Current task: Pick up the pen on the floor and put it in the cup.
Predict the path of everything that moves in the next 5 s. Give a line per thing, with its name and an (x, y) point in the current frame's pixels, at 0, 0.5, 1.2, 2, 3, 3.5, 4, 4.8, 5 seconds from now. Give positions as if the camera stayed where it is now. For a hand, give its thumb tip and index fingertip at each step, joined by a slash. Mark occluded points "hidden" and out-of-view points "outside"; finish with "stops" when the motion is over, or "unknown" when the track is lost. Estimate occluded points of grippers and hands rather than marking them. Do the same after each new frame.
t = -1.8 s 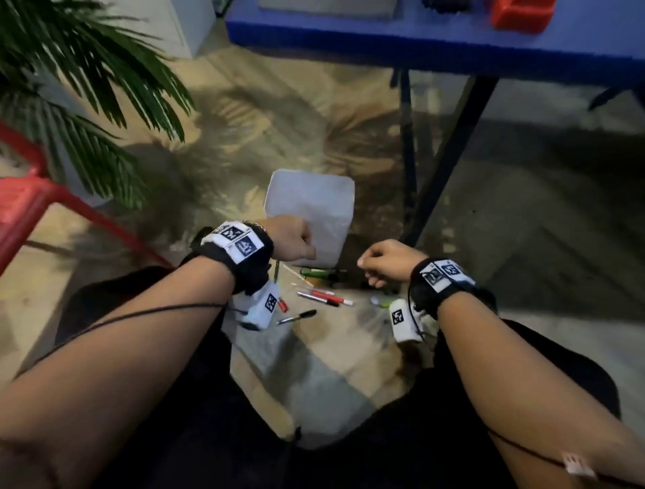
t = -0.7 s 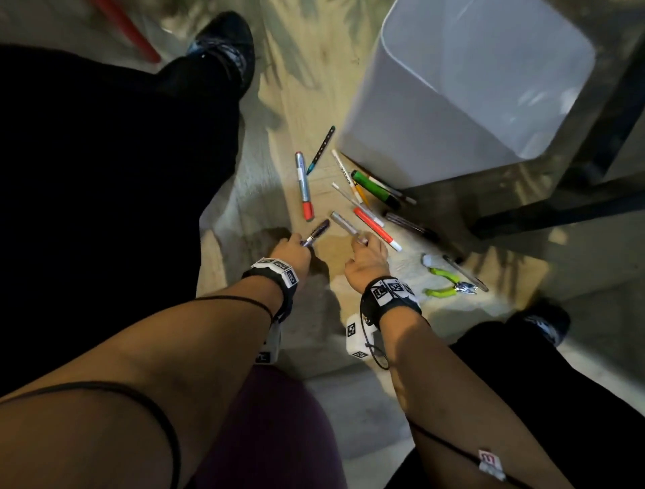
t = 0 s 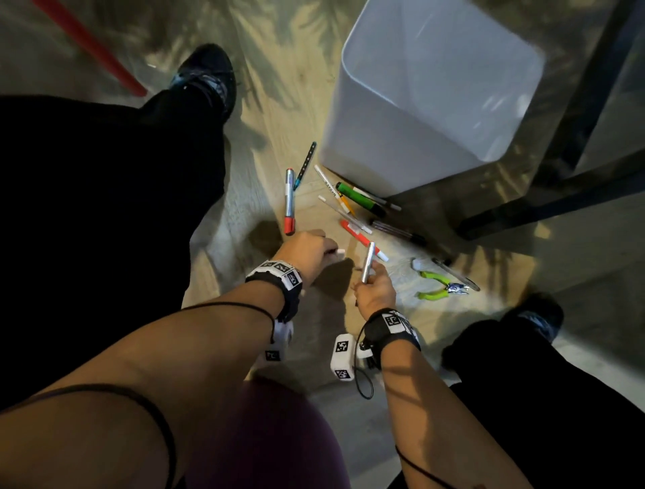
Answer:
slim pen with black cap: (336, 252) (410, 165) hidden hidden hidden hidden hidden hidden hidden
grey marker with black cap: (368, 262) (445, 221) hidden hidden hidden hidden hidden hidden hidden
left hand: (337, 255)/(334, 252) (412, 178)/(403, 174) unknown
right hand: (357, 284)/(365, 265) (422, 234)/(419, 219) unknown

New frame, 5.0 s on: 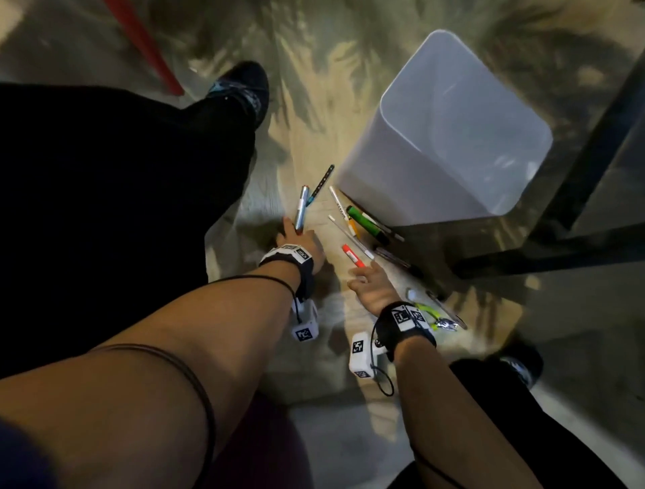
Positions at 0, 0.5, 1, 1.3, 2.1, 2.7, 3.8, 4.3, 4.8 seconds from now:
silver marker with red cap: (301, 211) (312, 241) (382, 244) (615, 252) hidden hidden hidden hidden hidden
red pen with white end: (356, 259) (349, 274) (403, 283) (618, 317) hidden hidden hidden hidden hidden
left hand: (318, 251)/(311, 235) (295, 254)/(288, 251) (368, 268)/(364, 275) (566, 321)/(563, 301) unknown
right hand: (349, 285)/(354, 274) (346, 301)/(348, 289) (398, 306)/(403, 282) outside unknown

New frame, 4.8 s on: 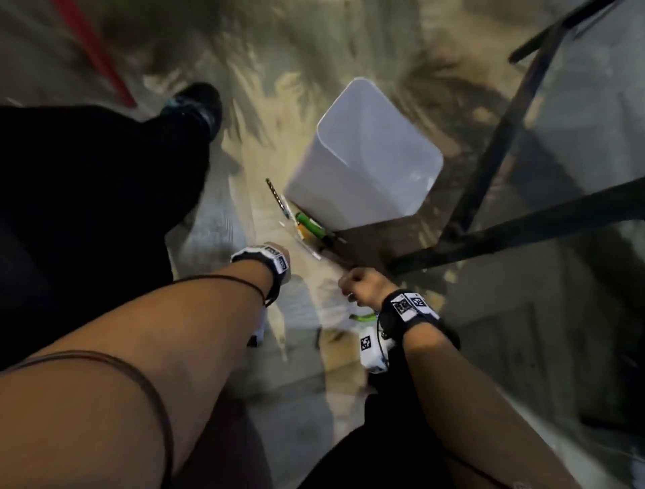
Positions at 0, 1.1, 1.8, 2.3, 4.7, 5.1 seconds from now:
thin grey-white pen: (301, 242) hidden (411, 231) hidden hidden hidden
green marker with black cap: (312, 227) (312, 267) (468, 292) hidden hidden hidden
left hand: (278, 284)/(276, 266) (260, 267)/(265, 255) (403, 260)/(411, 261) unknown
right hand: (341, 284)/(339, 290) (323, 288)/(317, 277) (443, 317)/(440, 291) unknown

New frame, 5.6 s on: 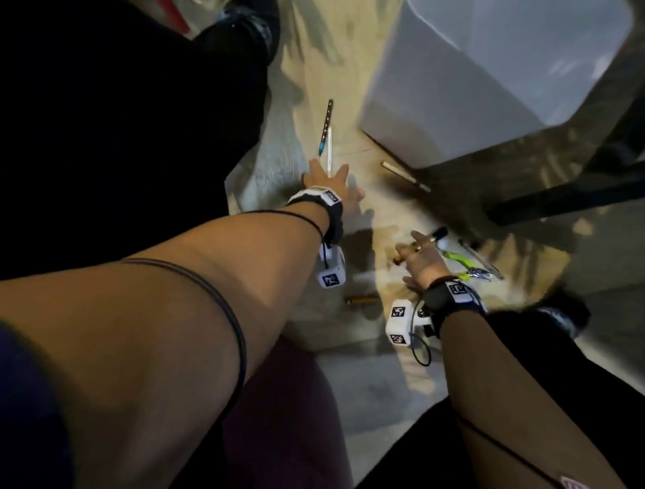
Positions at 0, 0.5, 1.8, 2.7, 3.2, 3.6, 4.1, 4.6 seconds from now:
white pen with orange markings: (330, 153) (366, 172) hidden hidden hidden hidden hidden hidden
bronze marker with black cap: (420, 245) (402, 240) hidden hidden hidden hidden hidden hidden
left hand: (361, 191)/(343, 165) (320, 196)/(319, 189) unknown
right hand: (396, 245)/(406, 234) (380, 260)/(389, 259) unknown

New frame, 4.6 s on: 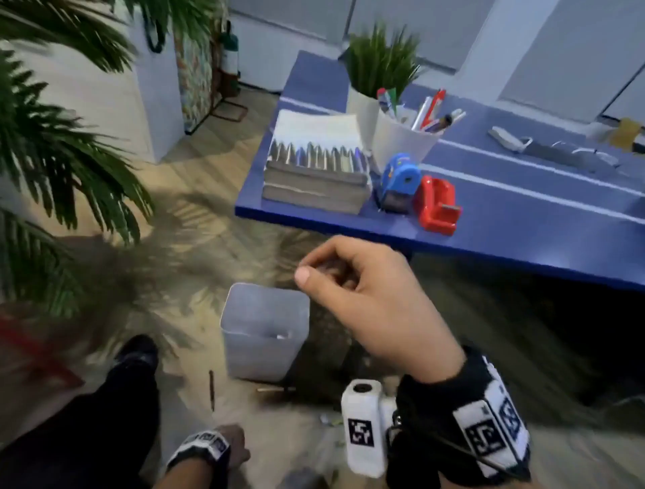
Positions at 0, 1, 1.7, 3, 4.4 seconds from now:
black patterned pen with blue end: (212, 390) (209, 384) (222, 423) (281, 354) hidden
white pen with brown tip: (275, 389) (268, 393) (272, 409) (331, 342) (479, 205)

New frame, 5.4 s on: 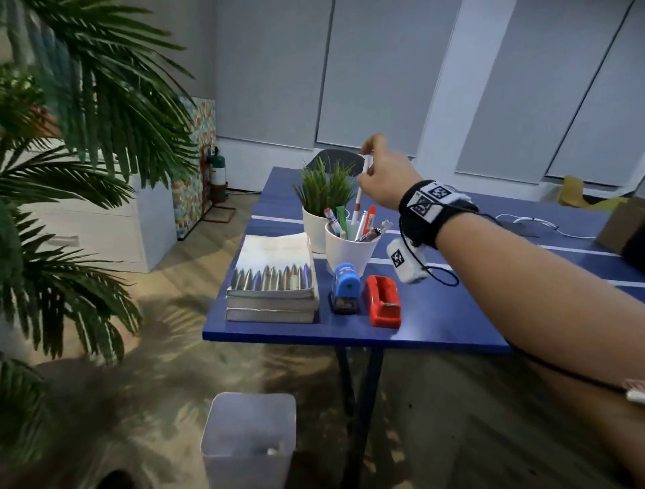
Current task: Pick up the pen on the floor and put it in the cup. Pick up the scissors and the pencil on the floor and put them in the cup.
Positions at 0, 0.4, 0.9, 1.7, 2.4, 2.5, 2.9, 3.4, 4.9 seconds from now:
short yellow pencil: hidden hidden hidden hidden hidden outside hidden hidden (281, 441)
green-handled plier-style scissors: outside outside outside outside outside outside outside outside (338, 430)

